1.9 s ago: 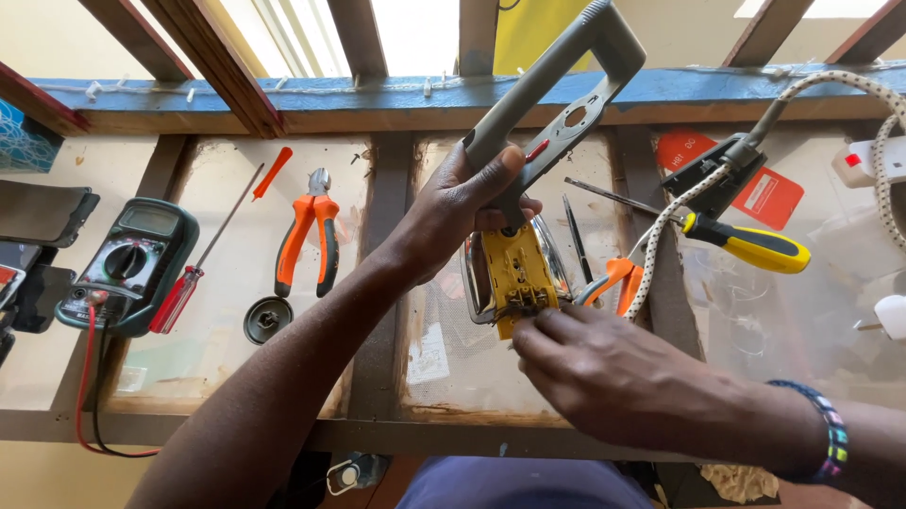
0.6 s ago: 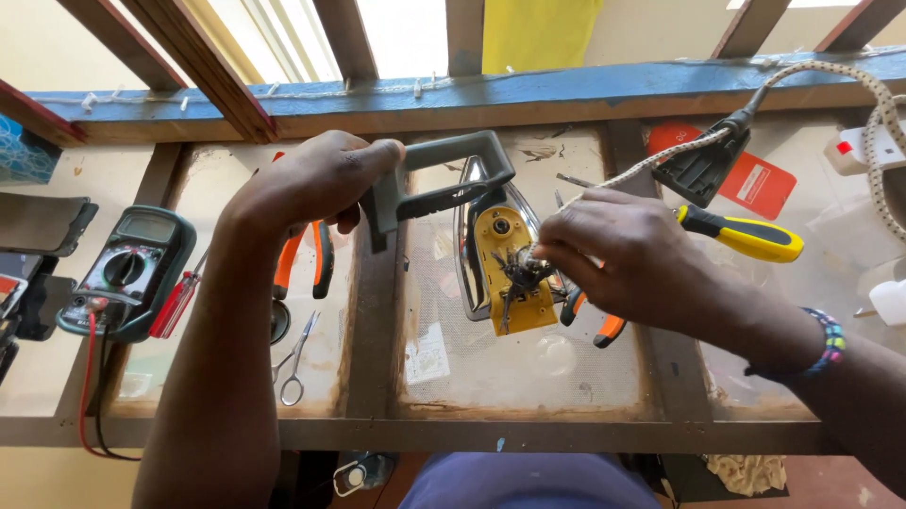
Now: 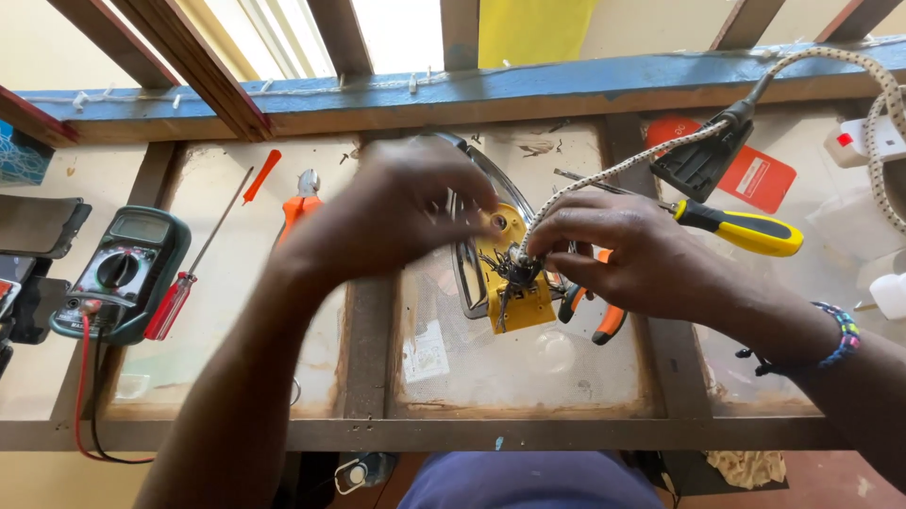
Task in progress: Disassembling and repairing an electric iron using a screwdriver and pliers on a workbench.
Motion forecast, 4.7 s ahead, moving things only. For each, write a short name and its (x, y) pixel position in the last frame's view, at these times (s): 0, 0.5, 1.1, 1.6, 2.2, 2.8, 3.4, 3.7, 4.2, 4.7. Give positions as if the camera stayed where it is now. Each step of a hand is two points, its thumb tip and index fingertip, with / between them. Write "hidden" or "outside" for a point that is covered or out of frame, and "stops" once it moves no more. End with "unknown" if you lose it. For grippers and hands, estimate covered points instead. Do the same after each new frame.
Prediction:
chrome iron base with yellow plate: (507, 246) (507, 277) (502, 250) (502, 254) (500, 261) (501, 267) (494, 267) stops
braided power cord with black cover: (648, 156) (641, 160) (649, 156) (641, 161) (638, 163) (633, 156) (626, 156) stops
left hand: (496, 240)/(495, 216) (514, 256)/(529, 267) (529, 272)/(540, 256) (542, 265)/(540, 261) (527, 275)/(531, 262) (518, 256)/(523, 212) (516, 250)/(522, 241) (519, 253)/(516, 240) (515, 251)/(518, 238) (521, 255)/(526, 240)
right hand: (542, 263)/(526, 254) (575, 271)/(563, 282) (545, 232)/(542, 227) (551, 235)/(550, 239) (547, 236)/(539, 241) (535, 266)/(523, 260) (525, 299)/(535, 309) (531, 282)/(517, 284) (517, 288)/(511, 278) (524, 285)/(517, 297)

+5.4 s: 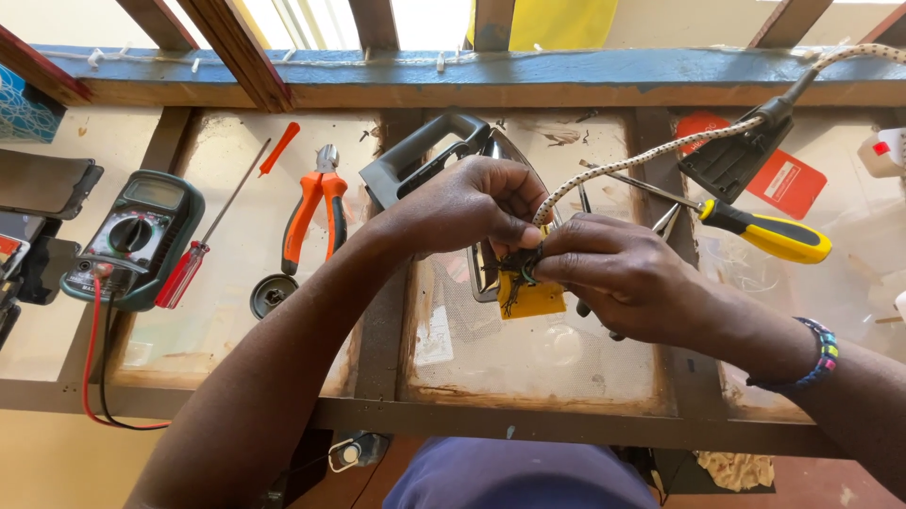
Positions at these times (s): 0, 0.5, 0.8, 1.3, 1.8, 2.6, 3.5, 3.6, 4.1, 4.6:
chrome iron base with yellow plate: (517, 252) (517, 252) (517, 251) (517, 251) (517, 250) (516, 251) (543, 229) (546, 227) stops
braided power cord with black cover: (657, 151) (657, 150) (659, 150) (659, 149) (658, 147) (661, 148) (668, 148) (677, 141) (671, 144) (658, 147)
thin metal tweezers: (585, 199) (585, 199) (585, 199) (585, 199) (585, 199) (585, 199) (585, 199) (585, 199) (588, 213) (593, 216)
left hand: (545, 241)/(548, 225) (542, 238)/(548, 220) (542, 232)/(548, 215) (540, 233)/(548, 213) (541, 233)/(546, 214) (540, 232)/(549, 214) (531, 261)/(545, 272) (532, 259)/(537, 270) (529, 259)/(536, 274) (520, 256)/(535, 270)
right hand: (553, 265)/(535, 278) (546, 260)/(530, 269) (548, 264)/(530, 270) (546, 271)/(534, 269) (542, 264)/(528, 270) (539, 263)/(527, 270) (591, 218)/(589, 206) (603, 209)/(601, 196) (587, 232)/(591, 210) (610, 246)/(584, 252)

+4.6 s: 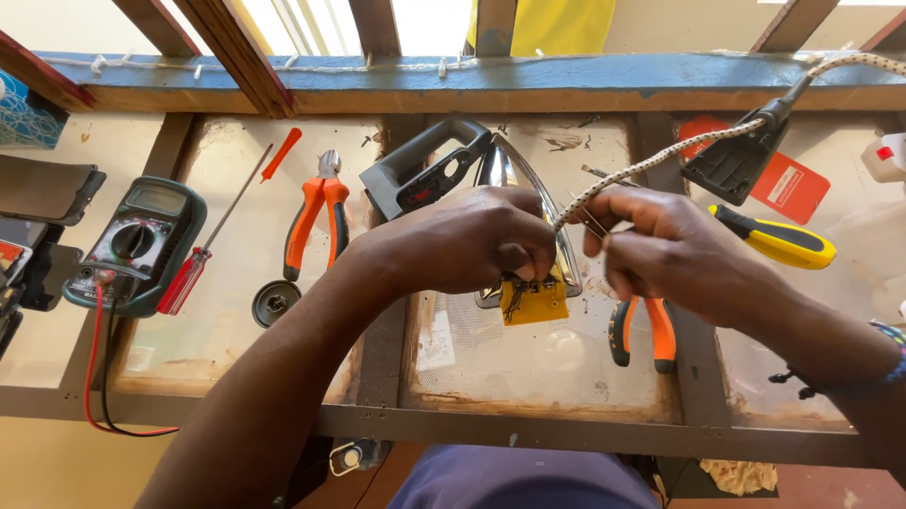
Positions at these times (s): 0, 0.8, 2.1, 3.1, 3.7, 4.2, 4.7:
thin metal tweezers: (596, 226) (570, 299) (560, 299) (551, 280) (552, 271) (554, 285) (537, 280)
left hand: (522, 263)/(538, 278) (525, 264)/(541, 278) (519, 262)/(537, 283) (525, 273)/(538, 277) (514, 283)/(529, 276) (511, 276)/(528, 266) (516, 266)/(529, 268)
right hand: (613, 254)/(587, 259) (576, 313)/(589, 317) (581, 315)/(564, 297) (581, 274)/(553, 290) (568, 268)/(558, 279) (544, 273)/(532, 277) (543, 272)/(542, 267)

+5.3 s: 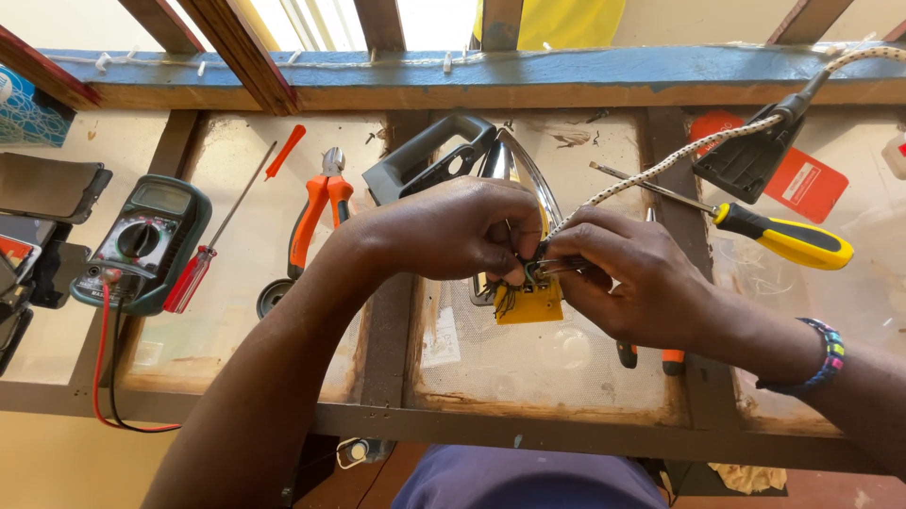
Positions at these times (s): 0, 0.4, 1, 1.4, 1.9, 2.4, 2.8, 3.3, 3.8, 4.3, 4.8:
thin metal tweezers: (561, 270) (548, 275) (545, 280) (543, 282) (558, 273) (550, 291) (550, 285) (552, 283) (549, 310) (554, 295) (547, 288)
left hand: (521, 271)/(528, 255) (525, 272)/(531, 259) (516, 273)/(526, 251) (521, 281)/(527, 262) (528, 276)/(521, 264) stops
right hand: (556, 262)/(548, 264) (549, 262)/(540, 268) (537, 276)/(529, 271) (542, 270)/(537, 276) (548, 280)/(539, 263) (554, 300)/(538, 277) (602, 276)/(598, 300) (594, 277)/(598, 297) (562, 296)/(530, 279) (588, 304)/(570, 298) (586, 296)/(573, 301)

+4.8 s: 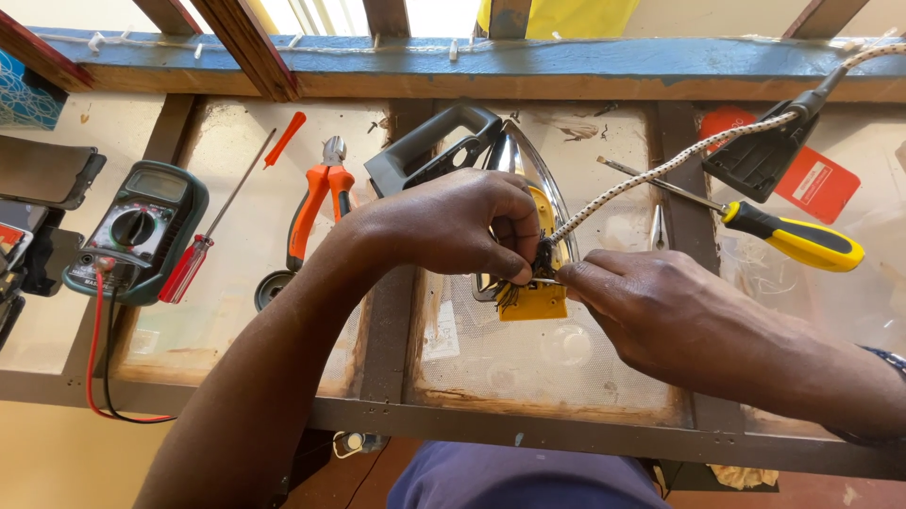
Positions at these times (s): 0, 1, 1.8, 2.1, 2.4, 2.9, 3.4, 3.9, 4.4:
thin metal tweezers: (552, 284) hidden hidden (603, 300) (603, 302) (591, 242) (584, 262) (598, 249) (586, 253)
right hand: (592, 294)/(579, 298) (605, 302)/(563, 291) (657, 301)/(563, 267) (613, 267)/(561, 255) (577, 259)/(567, 252) (559, 267)/(554, 267) (557, 275)/(544, 282) (565, 268)/(552, 274) (562, 273)/(555, 255)

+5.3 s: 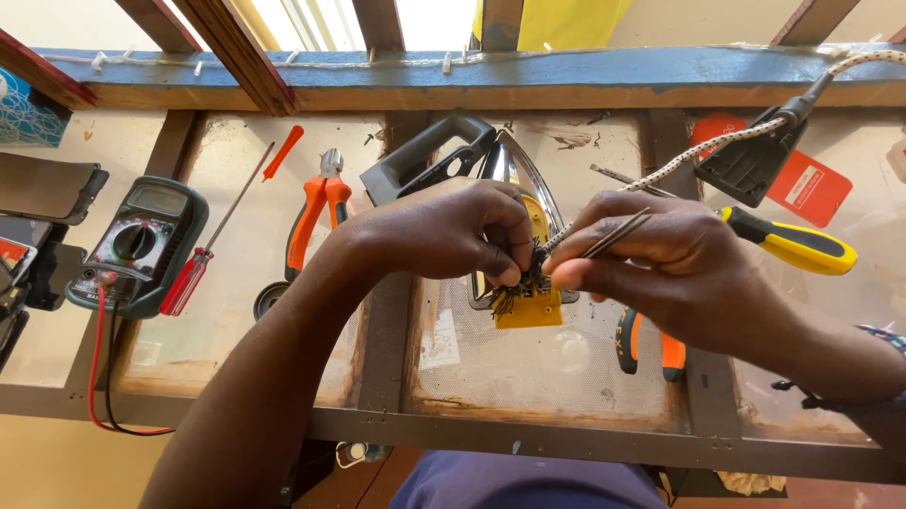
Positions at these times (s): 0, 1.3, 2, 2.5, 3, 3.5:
chrome iron base with yellow plate: (534, 228) (531, 231) (539, 223) (515, 234) stops
braided power cord with black cover: (671, 165) (664, 167) (608, 207) (672, 163) stops
thin metal tweezers: (606, 240) (582, 263) (692, 151) (650, 201) hidden hidden
left hand: (509, 278)/(523, 273) (509, 281)/(516, 277) (532, 273)/(522, 264) (546, 207)/(530, 219) (454, 134)/(424, 143) (460, 171)/(419, 144)
right hand: (561, 281)/(544, 270) (537, 279)/(536, 269) (632, 170)/(628, 191) (643, 236)/(650, 216) (760, 245)/(748, 262) (658, 240)/(689, 224)

